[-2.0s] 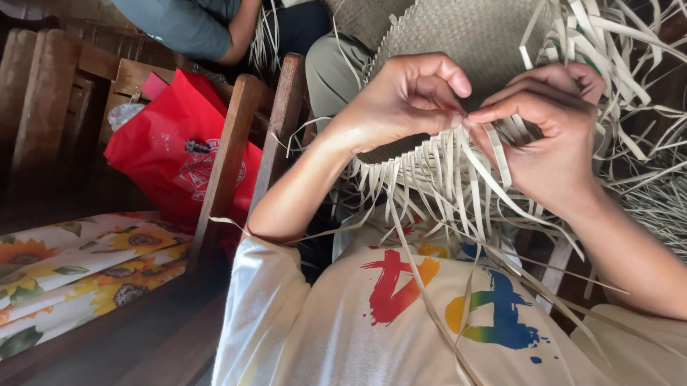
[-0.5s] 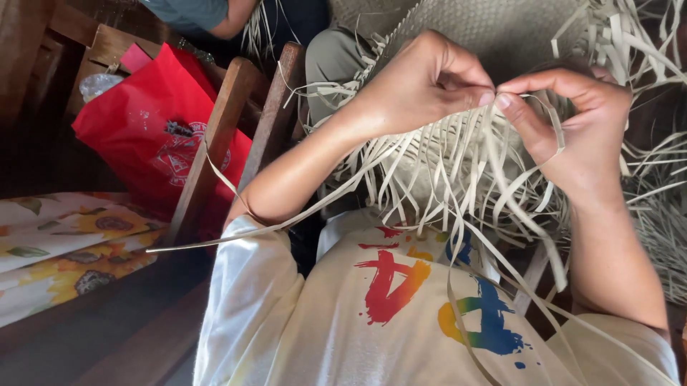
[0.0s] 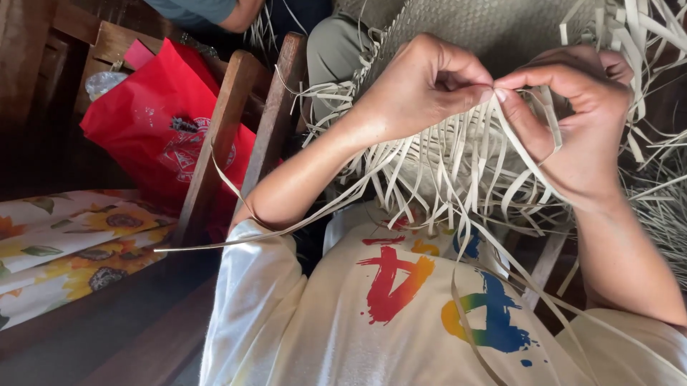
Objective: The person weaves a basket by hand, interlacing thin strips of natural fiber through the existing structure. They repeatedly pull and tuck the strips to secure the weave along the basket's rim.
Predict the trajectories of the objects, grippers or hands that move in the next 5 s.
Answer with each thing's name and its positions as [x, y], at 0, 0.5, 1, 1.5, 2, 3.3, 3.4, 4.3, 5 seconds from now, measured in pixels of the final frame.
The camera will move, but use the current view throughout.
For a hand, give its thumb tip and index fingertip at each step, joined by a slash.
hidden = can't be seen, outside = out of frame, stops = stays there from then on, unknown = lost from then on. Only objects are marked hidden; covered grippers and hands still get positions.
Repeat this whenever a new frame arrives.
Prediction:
partly woven straw basket: [485, 91] [482, 92] [487, 91] [549, 60] [583, 94] [482, 81] [481, 82] [487, 87] [475, 83]
left hand: [492, 93]/[491, 103] [488, 101]/[487, 110] [481, 101]/[482, 105] [373, 16]/outside [545, 146]/[530, 68] [495, 85]/[496, 91] [490, 85]/[488, 97] [493, 100]/[493, 110] [482, 111]/[480, 124]
right hand: [498, 86]/[504, 85] [498, 96]/[506, 92] [499, 99]/[502, 99] [661, 87]/[653, 87] unknown

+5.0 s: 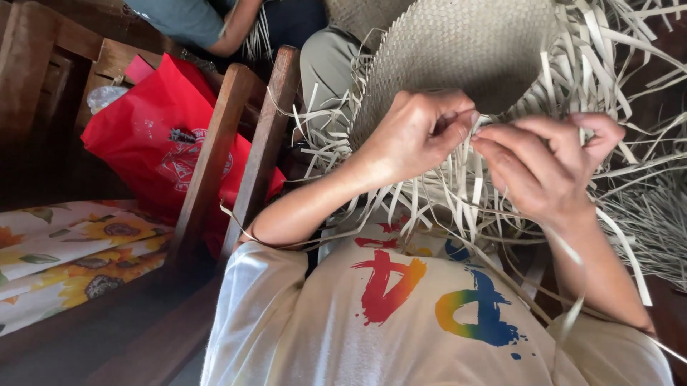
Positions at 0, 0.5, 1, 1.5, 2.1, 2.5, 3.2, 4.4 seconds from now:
partly woven straw basket: [462, 96] [466, 101] [470, 97] [472, 98] [480, 103] [480, 107] [467, 105] [468, 103]
left hand: [469, 123]/[468, 135] [478, 126]/[478, 133] [473, 127]/[474, 142] [491, 117]/[484, 135] [485, 132]/[468, 140] [492, 130]/[482, 137] [479, 136]/[484, 150] [489, 129]/[491, 140]
right hand: [473, 137]/[480, 136] [504, 105]/[507, 105] [498, 109]/[498, 111] [489, 131]/[493, 129] [494, 132]/[508, 126] [495, 130]/[504, 123] [501, 133]/[508, 125] [518, 132]/[533, 130]

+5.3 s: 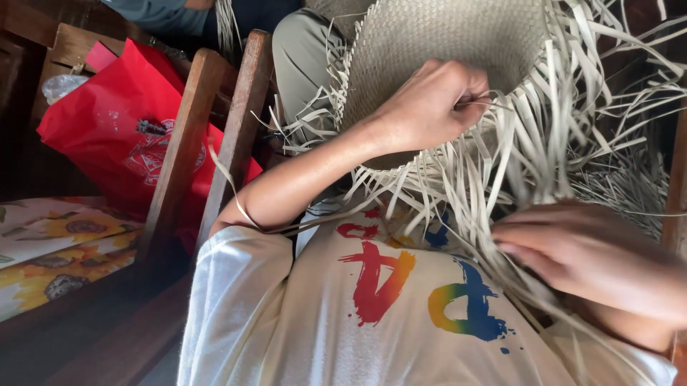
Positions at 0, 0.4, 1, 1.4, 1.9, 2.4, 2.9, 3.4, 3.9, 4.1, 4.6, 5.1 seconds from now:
partly woven straw basket: [451, 91] [454, 90] [444, 91] [441, 95] [437, 102] [437, 99] [437, 96] [448, 97] [433, 96] stops
left hand: [479, 104]/[473, 123] [490, 116]/[483, 132] [475, 127]/[475, 118] [459, 143]/[450, 141] [445, 145]/[456, 152] [447, 141]/[461, 128] [457, 138]/[465, 131] [338, 81]/[363, 79] [472, 127]/[476, 127] [465, 121]/[473, 127] [464, 131]/[469, 137] [461, 146]/[473, 139]
right hand: [519, 224]/[504, 218] [528, 117]/[528, 113] [494, 127]/[499, 118] [481, 129]/[491, 120] [485, 119]/[476, 117] [466, 127]/[471, 125] [468, 139]/[476, 125] [492, 107]/[498, 105] [478, 115]/[488, 112] [479, 122]/[486, 118] [474, 141]/[478, 135] [479, 134]/[513, 116]

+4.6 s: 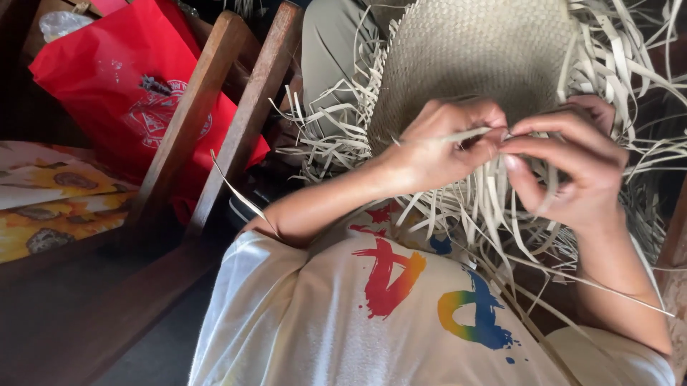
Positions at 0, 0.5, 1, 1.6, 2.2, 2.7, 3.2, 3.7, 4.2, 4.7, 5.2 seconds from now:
partly woven straw basket: [474, 105] [471, 105] [473, 107] [469, 91] [490, 89] [483, 109] [482, 106] [489, 107] [483, 104] [480, 103] [478, 101]
left hand: [497, 141]/[502, 148] [495, 155]/[508, 150] [490, 153]/[487, 162] [491, 141]/[503, 144] [499, 148]/[507, 156] [498, 144]/[496, 150] [490, 138]/[502, 141] [520, 138]/[521, 146] [522, 122]/[509, 138] [520, 129]/[511, 143] [516, 136]/[500, 146]
right hand: [504, 152]/[509, 147] [510, 146]/[550, 133] [507, 146]/[537, 120] [512, 147]/[514, 128] [519, 147]/[519, 140] [498, 159]/[507, 151] [516, 132]/[516, 133] [529, 123]/[531, 121] [514, 144]/[520, 138] [539, 122]/[535, 123] [521, 139]/[531, 138]

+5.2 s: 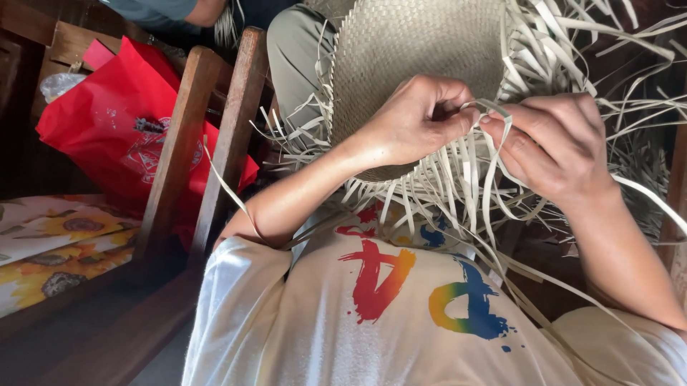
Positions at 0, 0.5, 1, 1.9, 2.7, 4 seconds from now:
left hand: [474, 119]/[459, 132] [475, 129]/[484, 125] [476, 125]/[485, 130] [476, 111]/[485, 121] [476, 115]/[483, 125] [478, 149]/[464, 141]
right hand: [482, 121]/[490, 119] [489, 112]/[493, 111] [497, 120]/[506, 113] [496, 137]/[495, 136] [513, 108]/[523, 109] [484, 150]/[482, 143]

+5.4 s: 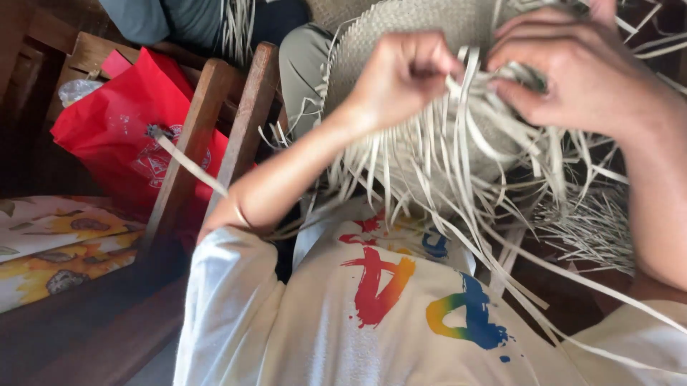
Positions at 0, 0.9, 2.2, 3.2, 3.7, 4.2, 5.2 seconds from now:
partly woven straw basket: [429, 102] [418, 86] [423, 89] [428, 90] [421, 93] stops
left hand: [452, 82]/[462, 82] [409, 74]/[421, 82] [420, 100]/[432, 102] [430, 99]/[424, 106] [424, 103]/[424, 111] [426, 107]/[427, 117] [411, 119]/[435, 108]
right hand: [502, 92]/[496, 79] [463, 91]/[466, 73] [442, 88]/[442, 64] [445, 99]/[446, 91] [444, 99]/[450, 94] [444, 98]/[451, 96] [440, 115]/[469, 94]

